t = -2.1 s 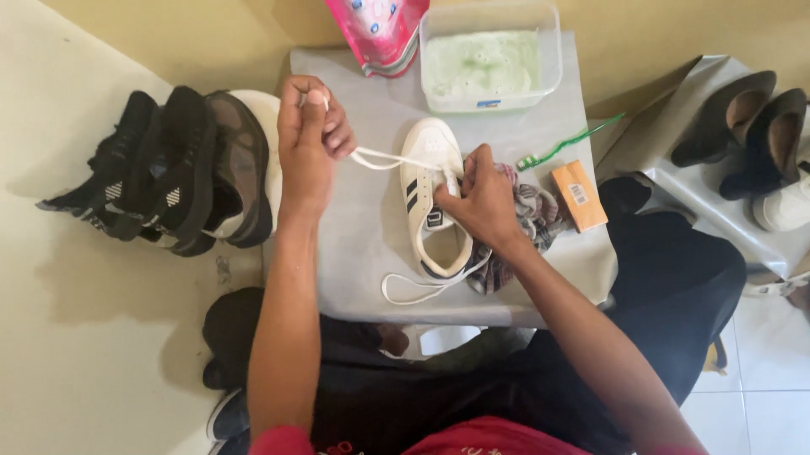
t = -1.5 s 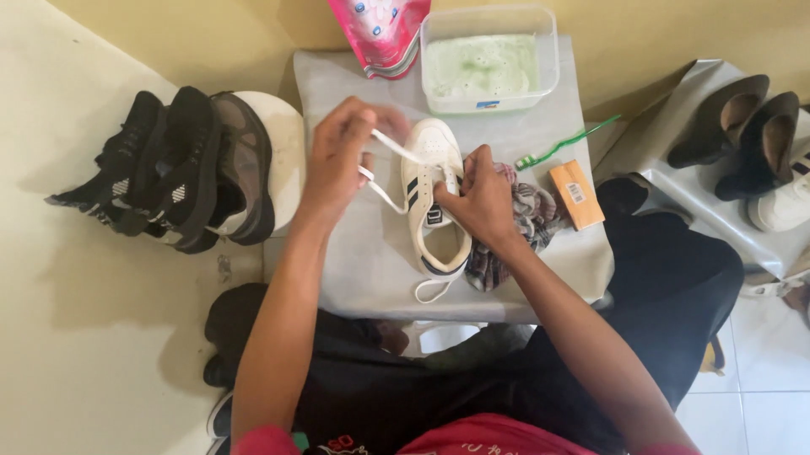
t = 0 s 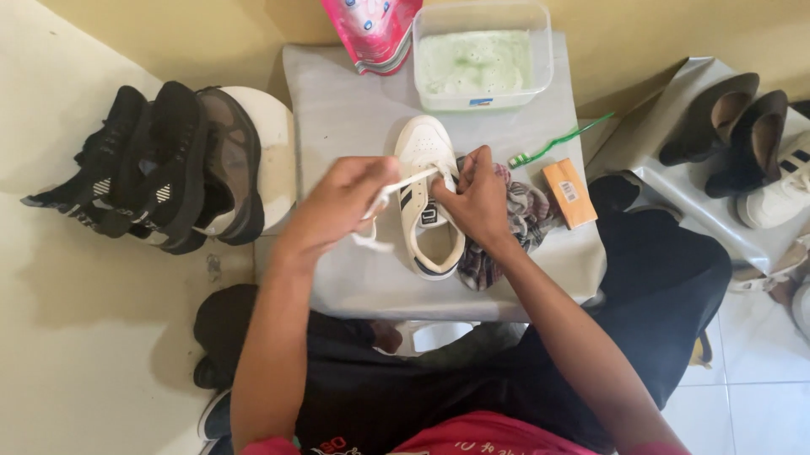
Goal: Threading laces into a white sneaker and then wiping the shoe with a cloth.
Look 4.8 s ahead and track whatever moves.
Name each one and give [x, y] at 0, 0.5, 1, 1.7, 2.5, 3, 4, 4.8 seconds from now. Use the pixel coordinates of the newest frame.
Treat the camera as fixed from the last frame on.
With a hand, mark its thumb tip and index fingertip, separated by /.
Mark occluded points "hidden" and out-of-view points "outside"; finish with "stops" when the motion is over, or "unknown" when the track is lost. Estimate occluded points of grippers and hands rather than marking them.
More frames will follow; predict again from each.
white sneaker with black stripes: [429, 198] [433, 197] [433, 199] [420, 207] [418, 210] [418, 209] [410, 207] [419, 209]
white shoelace: [395, 188] [427, 195] [439, 209] [393, 177] [398, 186] [406, 187] [393, 179] [411, 175]
plaid cloth: [519, 225] [519, 225] [519, 225] [519, 225] [463, 204] [490, 227] [469, 239] [474, 242]
left hand: [392, 164]/[392, 199] [443, 176]/[424, 171] [438, 208]/[438, 195] [382, 152]/[379, 156] [415, 195]/[388, 178] [404, 186]/[389, 179] [398, 184]/[396, 165] [408, 185]/[415, 165]
right hand: [438, 183]/[466, 172] [433, 184]/[467, 167] [441, 203]/[473, 177] [440, 205]/[471, 191] [424, 163]/[412, 152] [460, 215]/[450, 206] [422, 195]/[438, 157] [443, 188]/[450, 161]

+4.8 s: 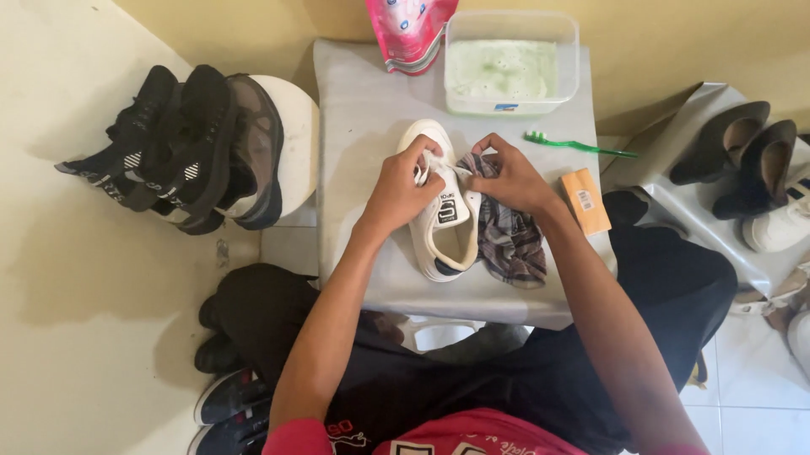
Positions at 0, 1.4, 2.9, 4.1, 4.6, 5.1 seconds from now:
white sneaker with black stripes: [440, 202] [437, 204] [454, 216] stops
white shoelace: [435, 168] [429, 181] hidden [483, 146] [400, 147] [499, 162]
left hand: [434, 177]/[441, 158] [433, 200]/[426, 157] [396, 173]/[397, 158] [408, 171]/[385, 188] [292, 8]/[272, 103] outside
right hand: [465, 184]/[473, 158] [443, 167]/[448, 166] unknown

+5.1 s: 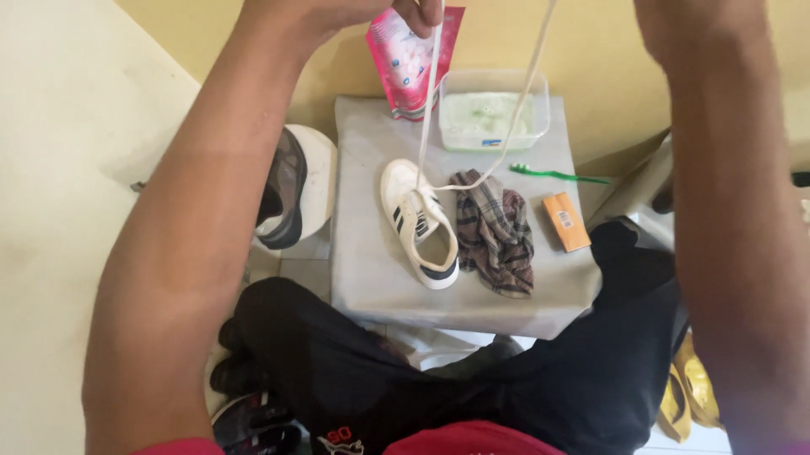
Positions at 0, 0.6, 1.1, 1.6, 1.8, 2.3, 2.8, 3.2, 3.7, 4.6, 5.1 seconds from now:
white shoelace: [462, 186] [462, 85] [511, 98] [510, 77] [511, 67] [508, 59] [506, 51] [522, 28] [496, 96] [452, 198] [463, 198]
left hand: outside/[371, 1] outside outside outside outside unknown

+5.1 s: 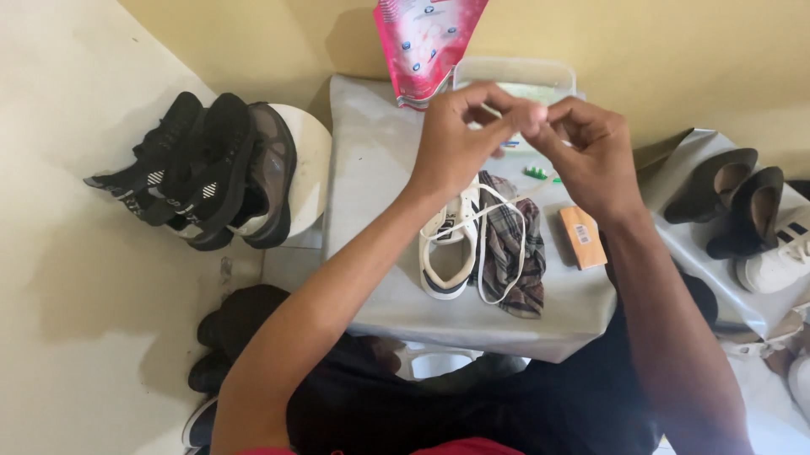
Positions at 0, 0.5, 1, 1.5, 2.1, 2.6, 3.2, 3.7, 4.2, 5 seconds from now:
white sneaker with black stripes: [449, 230] [451, 214] [447, 214] [451, 214] [452, 214] [451, 216] [441, 212] [448, 217] stops
white shoelace: [494, 209] [514, 170] [455, 188] [452, 187] [446, 192] [526, 221] [517, 203] [514, 214] [510, 211] [501, 192]
left hand: [544, 112]/[534, 117] [456, 194]/[433, 188] [433, 196]/[431, 183] [431, 195]/[436, 180] [427, 195]/[434, 179] [423, 200]/[435, 182] [411, 201]/[425, 181] [424, 201]/[433, 182] [434, 201]/[433, 181] [437, 203]/[436, 187]
right hand: [531, 122]/[531, 132] [660, 82]/[659, 99] [452, 188]/[455, 182] [453, 181]/[455, 184] [446, 199]/[453, 198] [450, 197]/[456, 196] [441, 186]/[446, 186] [451, 190]/[454, 192] stops

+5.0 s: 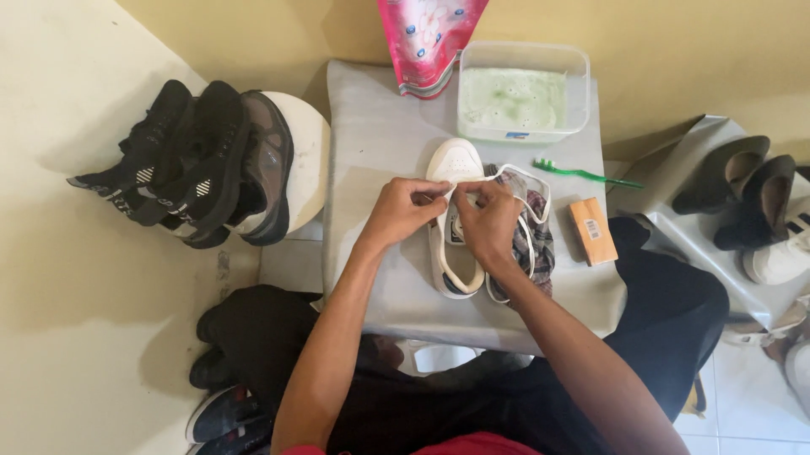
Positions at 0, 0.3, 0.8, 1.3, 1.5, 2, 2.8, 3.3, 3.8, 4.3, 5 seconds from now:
white shoelace: [513, 190] [507, 182] [521, 207] [524, 206] [536, 207] [531, 202] [526, 207] [525, 209] [526, 210] [535, 206] [537, 203]
left hand: [446, 202]/[444, 184] [445, 204]/[445, 183] [444, 210]/[445, 184] [444, 209]/[443, 186] [442, 209]/[444, 187] [446, 183]/[445, 182] [435, 182]/[440, 172] [442, 188]/[445, 174] [443, 188]/[446, 177] [445, 178]/[450, 175] [448, 170]/[451, 168]

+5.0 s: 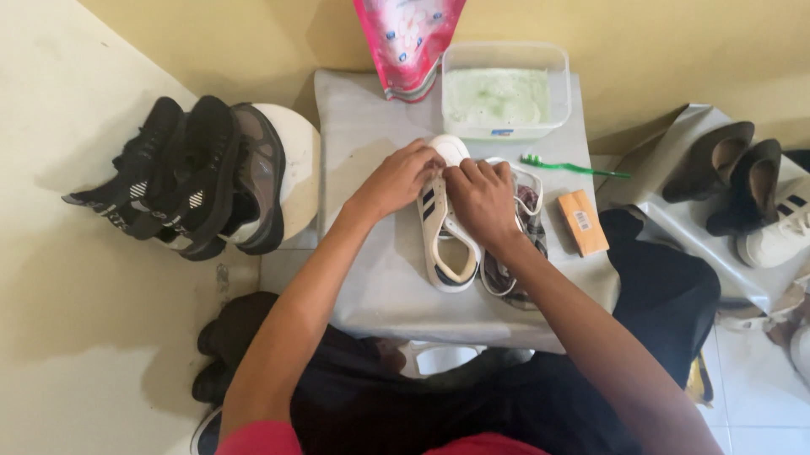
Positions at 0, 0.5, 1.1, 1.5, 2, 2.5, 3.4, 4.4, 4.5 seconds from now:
white shoelace: [524, 196] [437, 173] [463, 186] [421, 171] [448, 180] [450, 185] [453, 187] [452, 187] [439, 191]
left hand: [435, 168]/[438, 166] [424, 157]/[424, 156] [407, 186]/[405, 176] [375, 140]/[381, 152] [428, 189]/[429, 176] [433, 180]/[436, 178] [423, 188]/[422, 191] [440, 190]/[426, 181] [446, 202]/[428, 182]
right hand: [450, 178]/[449, 180] [448, 194]/[452, 173] [491, 201]/[500, 176] [481, 193]/[489, 194] [498, 162]/[494, 177] [448, 211]/[473, 189] [473, 196]/[472, 189] [468, 186]/[488, 182] [445, 194]/[475, 177]

